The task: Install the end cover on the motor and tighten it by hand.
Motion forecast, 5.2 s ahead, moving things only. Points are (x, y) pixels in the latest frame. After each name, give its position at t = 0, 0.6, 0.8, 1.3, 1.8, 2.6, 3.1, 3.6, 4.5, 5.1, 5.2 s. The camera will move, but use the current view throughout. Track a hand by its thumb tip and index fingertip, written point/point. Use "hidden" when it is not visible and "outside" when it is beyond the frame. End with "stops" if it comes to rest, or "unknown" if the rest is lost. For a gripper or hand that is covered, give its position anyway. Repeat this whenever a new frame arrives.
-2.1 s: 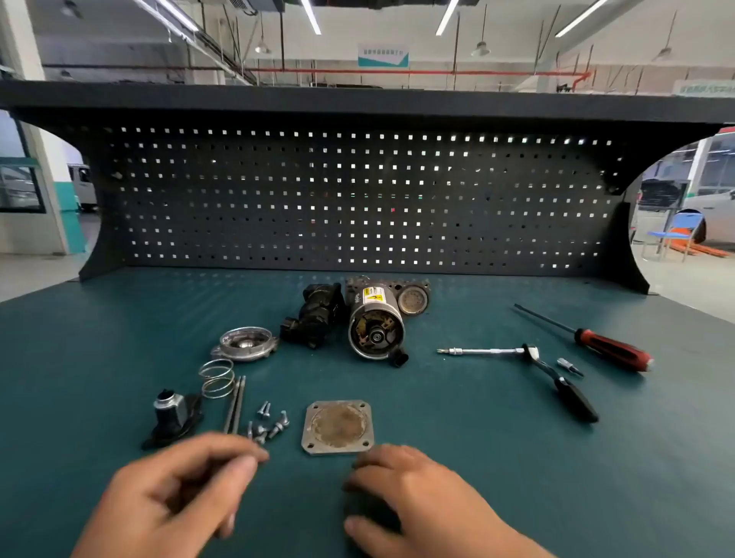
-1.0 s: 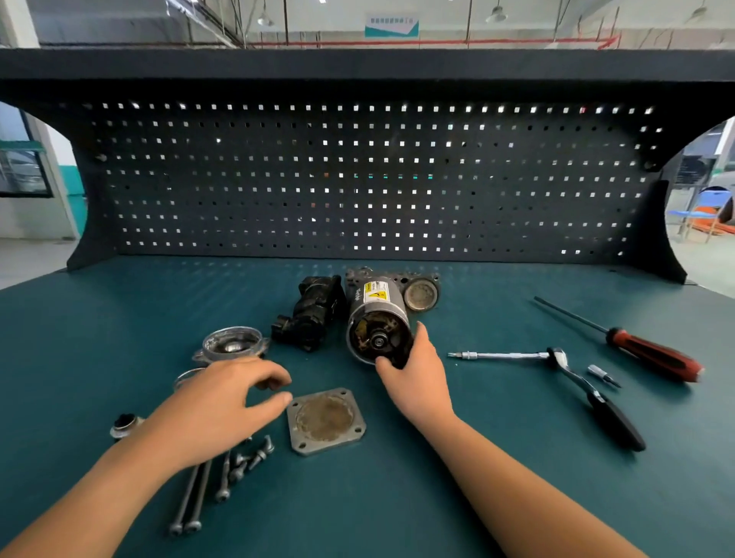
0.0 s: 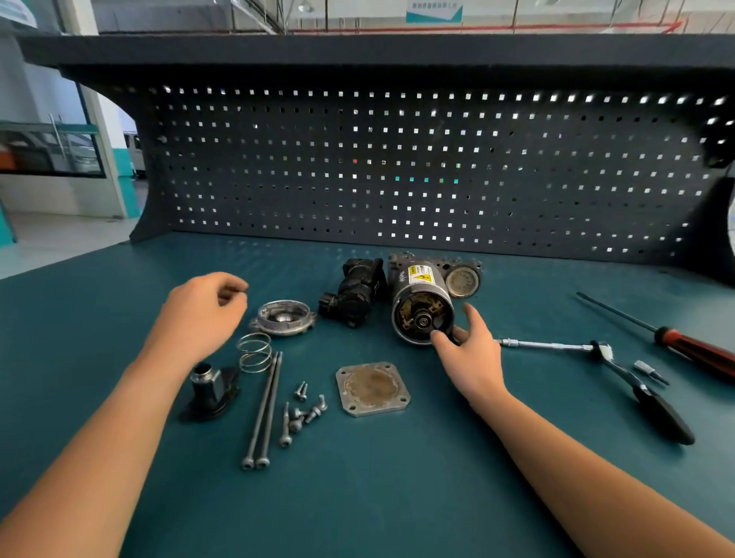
round gray metal end cover: (284, 318) (305, 320) (300, 309) (342, 288) (399, 304) (420, 299) (409, 302) (401, 300) (412, 317) stops
left hand: (237, 292)/(246, 286) (298, 330)/(290, 328) (289, 314)/(283, 313) (335, 270)/(338, 271) (384, 286)/(394, 278) (381, 302)/(386, 307) (373, 292)/(377, 302) (363, 305)/(370, 297) (390, 337)/(388, 340) (392, 328)/(382, 336) (392, 329)/(382, 336)
right hand: (431, 329)/(463, 300) (431, 336)/(429, 327) (432, 338)/(428, 331) (441, 314)/(464, 295) (407, 302)/(412, 279) (428, 289)/(433, 294) (435, 292)/(435, 300) (425, 302)/(429, 288) (420, 290)/(419, 273) (422, 304)/(428, 298) (423, 307)/(429, 299)

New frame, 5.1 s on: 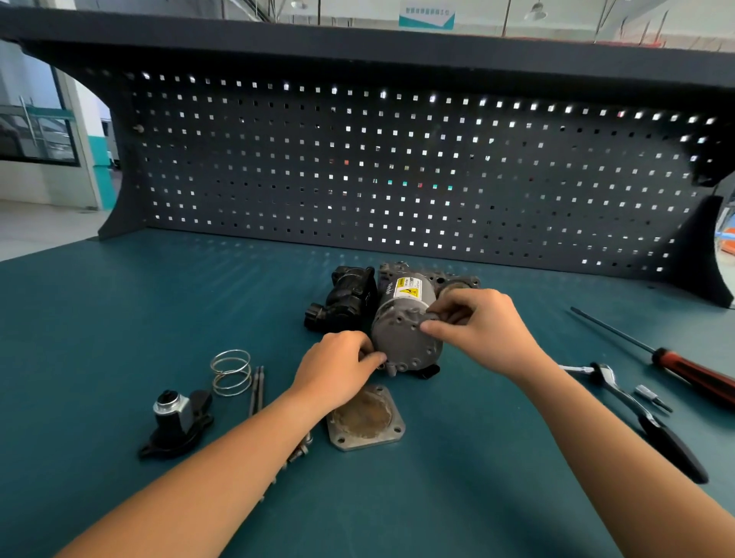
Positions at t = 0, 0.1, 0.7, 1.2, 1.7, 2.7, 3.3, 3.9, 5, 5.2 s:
left hand: (385, 346)/(373, 354) (385, 347)/(373, 354) (378, 345)/(371, 352) (378, 342)/(368, 357) (383, 347)/(366, 300) (384, 346)/(380, 290) (384, 349)/(377, 291) (383, 356)/(380, 296) (378, 351)/(384, 301) (377, 350)/(382, 302)
right hand: (419, 323)/(426, 316) (420, 326)/(428, 317) (419, 328)/(423, 320) (415, 331)/(432, 288) (395, 358)/(433, 296) (389, 365)/(433, 296) (384, 370)/(434, 294) (382, 368)/(436, 294) (384, 359)/(433, 297) (384, 356)/(433, 298)

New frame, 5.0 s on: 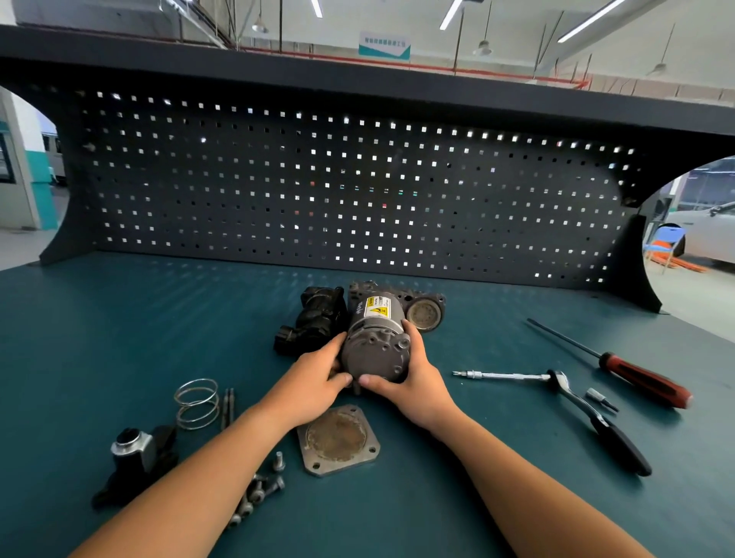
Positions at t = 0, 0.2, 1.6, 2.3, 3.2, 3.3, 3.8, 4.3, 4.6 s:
round gray metal end cover: (376, 354) (375, 354) (374, 356) (367, 356) (365, 355) (369, 354) (396, 339) (389, 331) (376, 350)
cylindrical motor assembly with yellow label: (380, 313) (380, 312) (377, 314) (377, 315) (379, 312) (380, 311) (400, 302) (402, 297) (391, 310)
left hand: (350, 371)/(354, 320) (349, 370)/(352, 321) (345, 374)/(351, 329) (339, 373)/(335, 374) (344, 376)/(341, 317) (347, 373)/(343, 314) (367, 349)/(363, 316) (358, 318)/(362, 303) (348, 320)/(360, 302)
right hand: (356, 378)/(402, 315) (356, 375)/(402, 316) (368, 391)/(398, 315) (364, 376)/(392, 317) (342, 380)/(395, 309) (345, 379)/(396, 307) (368, 360)/(413, 313) (359, 350)/(413, 305) (368, 346)/(404, 316)

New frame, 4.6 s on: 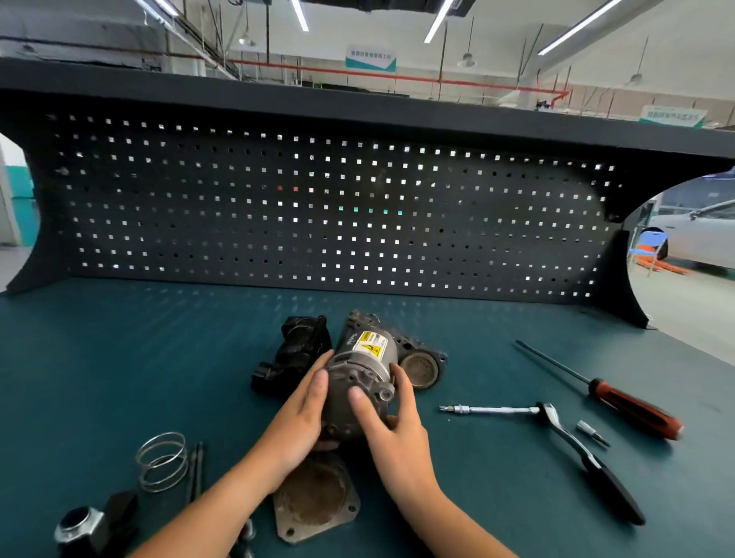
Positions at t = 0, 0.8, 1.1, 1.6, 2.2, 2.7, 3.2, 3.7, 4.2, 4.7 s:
round gray metal end cover: (356, 395) (373, 400) (372, 400) (374, 401) (372, 402) (360, 408) stops
left hand: (325, 366)/(339, 342) (348, 427)/(342, 349) (352, 427)/(351, 347) (353, 427)/(354, 354) (350, 429)/(349, 352) (346, 440)/(325, 410) (340, 438)/(327, 426) (344, 446)/(329, 437) (344, 441)/(333, 430) (346, 435)/(324, 423)
right hand: (347, 391)/(386, 353) (361, 397)/(396, 362) (361, 402)/(398, 362) (365, 398)/(404, 358) (355, 409)/(403, 354) (344, 432)/(384, 349) (358, 427)/(386, 385) (365, 403)/(385, 387) (358, 410)/(385, 384) (348, 436)/(394, 363)

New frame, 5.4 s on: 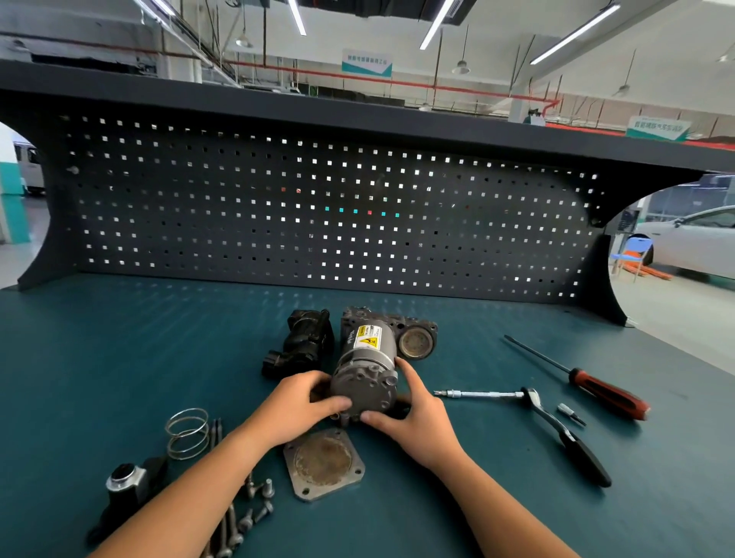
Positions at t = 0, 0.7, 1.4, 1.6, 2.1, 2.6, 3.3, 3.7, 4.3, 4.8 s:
left hand: (349, 401)/(342, 380) (348, 394)/(341, 342) (351, 416)/(339, 341) (351, 414)/(337, 340) (351, 414)/(337, 342) (353, 411)/(338, 342) (352, 410)/(342, 343) (350, 411)/(348, 348) (349, 420)/(345, 358) (347, 412)/(341, 357)
right hand: (358, 414)/(393, 350) (350, 411)/(390, 339) (356, 416)/(390, 345) (355, 407)/(387, 349) (381, 380)/(388, 369) (372, 387)/(387, 369) (367, 401)/(393, 358) (384, 388)/(398, 361) (383, 384)/(386, 382) (367, 410)/(391, 361)

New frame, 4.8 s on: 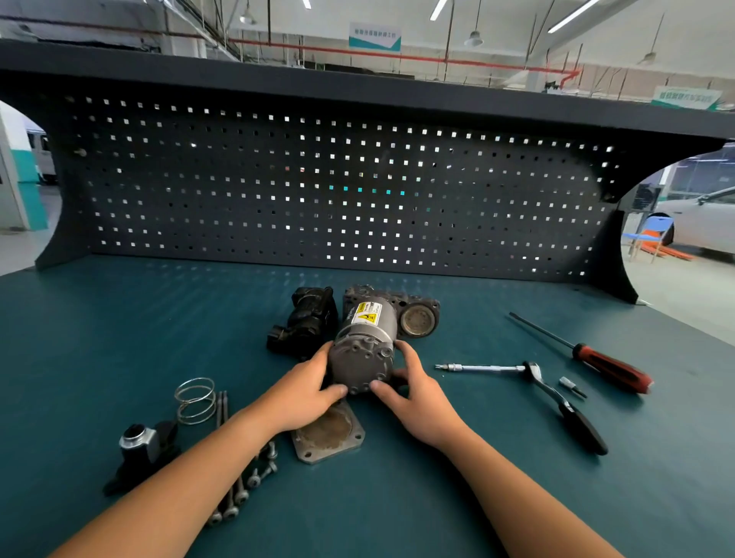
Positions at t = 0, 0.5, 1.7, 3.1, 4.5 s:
round gray metal end cover: (361, 362) (358, 365) (365, 223) (400, 227) (392, 228)
cylindrical motor assembly with yellow label: (371, 320) (372, 322) (375, 301) (392, 322) (394, 318)
left hand: (348, 384)/(343, 332) (345, 376)/(345, 337) (353, 213)/(345, 245) (379, 211)/(357, 199) (407, 219)/(385, 222)
right hand: (368, 381)/(392, 336) (364, 381)/(385, 334) (376, 209)/(414, 245) (375, 268)/(380, 259) (349, 314)/(407, 262)

